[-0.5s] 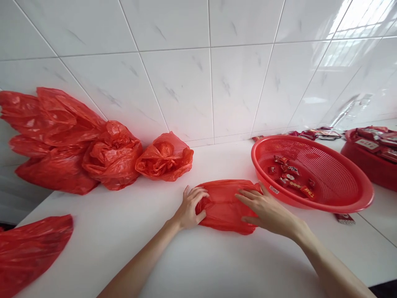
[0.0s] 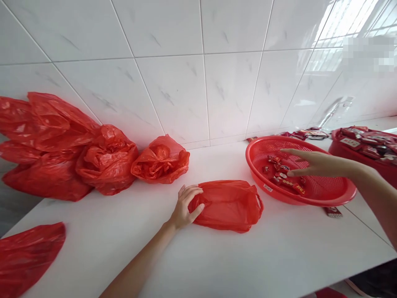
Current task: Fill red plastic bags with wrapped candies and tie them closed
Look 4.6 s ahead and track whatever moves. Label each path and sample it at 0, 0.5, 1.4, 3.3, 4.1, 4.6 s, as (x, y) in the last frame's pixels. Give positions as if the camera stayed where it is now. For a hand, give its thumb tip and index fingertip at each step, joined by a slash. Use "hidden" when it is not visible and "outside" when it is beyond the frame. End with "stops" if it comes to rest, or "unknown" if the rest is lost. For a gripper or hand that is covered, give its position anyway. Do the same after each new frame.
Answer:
handful of wrapped candies: (285, 178) (285, 178) (282, 180) hidden (264, 162) (224, 187)
left hand: (201, 204)/(203, 194) (200, 202)/(202, 194) (200, 201)/(201, 195) (200, 201)/(202, 198) (204, 211)/(208, 204) (193, 244)/(197, 236)

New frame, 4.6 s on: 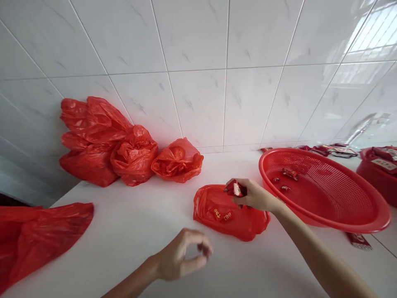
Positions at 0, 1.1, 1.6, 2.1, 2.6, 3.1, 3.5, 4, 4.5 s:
handful of wrapped candies: (234, 191) (227, 201) (226, 203) (225, 205) (226, 201) stops
right hand: (234, 201)/(228, 193) (240, 204)/(245, 200) (243, 199)/(229, 195) (240, 196)/(227, 194) (231, 175)/(222, 171) (230, 179)/(225, 176) (231, 183)/(227, 183) (233, 181)/(230, 184) (237, 190)/(232, 195)

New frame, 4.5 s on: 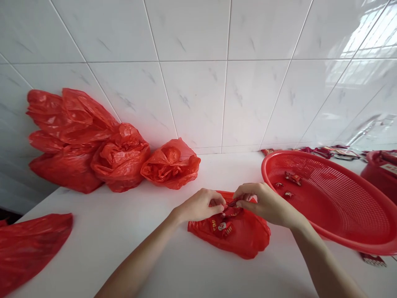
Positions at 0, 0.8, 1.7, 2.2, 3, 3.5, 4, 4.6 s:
red plastic bag: (231, 228) (231, 228) (231, 228) (231, 228) (231, 228) (226, 212) (228, 219) (234, 205)
handful of wrapped candies: (225, 222) (225, 222) (225, 222) (225, 222) (225, 222) (225, 210) hidden hidden
red candy with round white label: (222, 226) (222, 225) (229, 193) (232, 193) (229, 210) hidden hidden hidden
left hand: (225, 207)/(228, 211) (224, 233)/(221, 225) (227, 198)/(229, 184) (231, 203)/(230, 188) (207, 205)/(208, 206) (186, 189)/(199, 177) (204, 161)/(203, 148) (232, 143)/(231, 138)
right hand: (239, 201)/(233, 207) (243, 215)/(240, 219) (234, 190)/(237, 196) (240, 192)/(242, 197) (245, 202)/(244, 205) (275, 200)/(264, 202) (264, 165)/(259, 151) (231, 190)/(231, 145)

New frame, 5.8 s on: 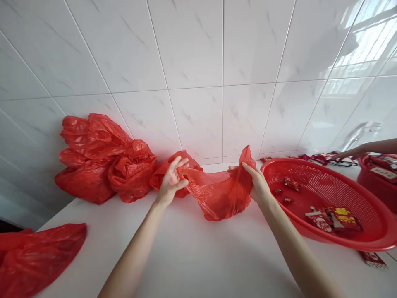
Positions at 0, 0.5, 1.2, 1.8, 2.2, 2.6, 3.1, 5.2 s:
red plastic bag: (221, 194) (222, 188) (217, 189) (229, 197) (232, 197) (235, 182) (245, 203) (233, 203)
left hand: (188, 179)/(183, 157) (191, 166)/(186, 176) (185, 155)/(191, 158) (198, 163)/(197, 149) (210, 180)/(204, 159) (198, 152)/(200, 158) (246, 156)/(242, 164) (242, 179)/(230, 187)
right hand: (240, 162)/(236, 166) (248, 159)/(248, 163) (252, 161)/(254, 164) (263, 154)/(262, 159) (260, 155)/(258, 157) (271, 153)/(272, 155) (249, 162)/(251, 167) (236, 181)/(233, 180)

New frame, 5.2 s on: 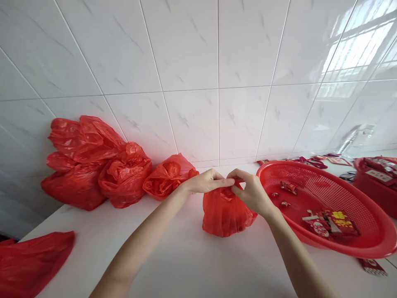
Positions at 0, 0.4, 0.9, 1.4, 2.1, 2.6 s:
red plastic bag: (226, 210) (224, 206) (224, 207) (220, 205) (223, 215) (225, 222)
left hand: (237, 183)/(225, 192) (229, 166)/(231, 183) (215, 175)/(215, 173) (213, 181)/(214, 173) (230, 167)/(231, 171) (225, 172)/(226, 175)
right hand: (232, 185)/(228, 184) (231, 185)/(231, 178) (235, 192)/(234, 199) (231, 186)/(234, 192) (213, 205)/(219, 205) (215, 210)/(224, 211)

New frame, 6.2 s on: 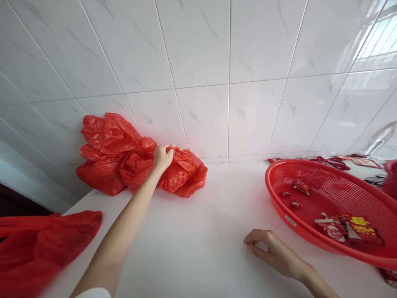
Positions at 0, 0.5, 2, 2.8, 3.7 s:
red plastic bag: (176, 166) (213, 176) (247, 219) (227, 200) (242, 211)
small bundle of red plastic bags: (185, 175) (175, 177) hidden (184, 170) (184, 170)
left hand: (178, 147)/(179, 150) (199, 168)/(208, 168) unknown
right hand: (250, 246)/(245, 250) (256, 239)/(248, 202) (255, 242)/(241, 213) (258, 218)/(252, 208) (264, 215)/(257, 207)

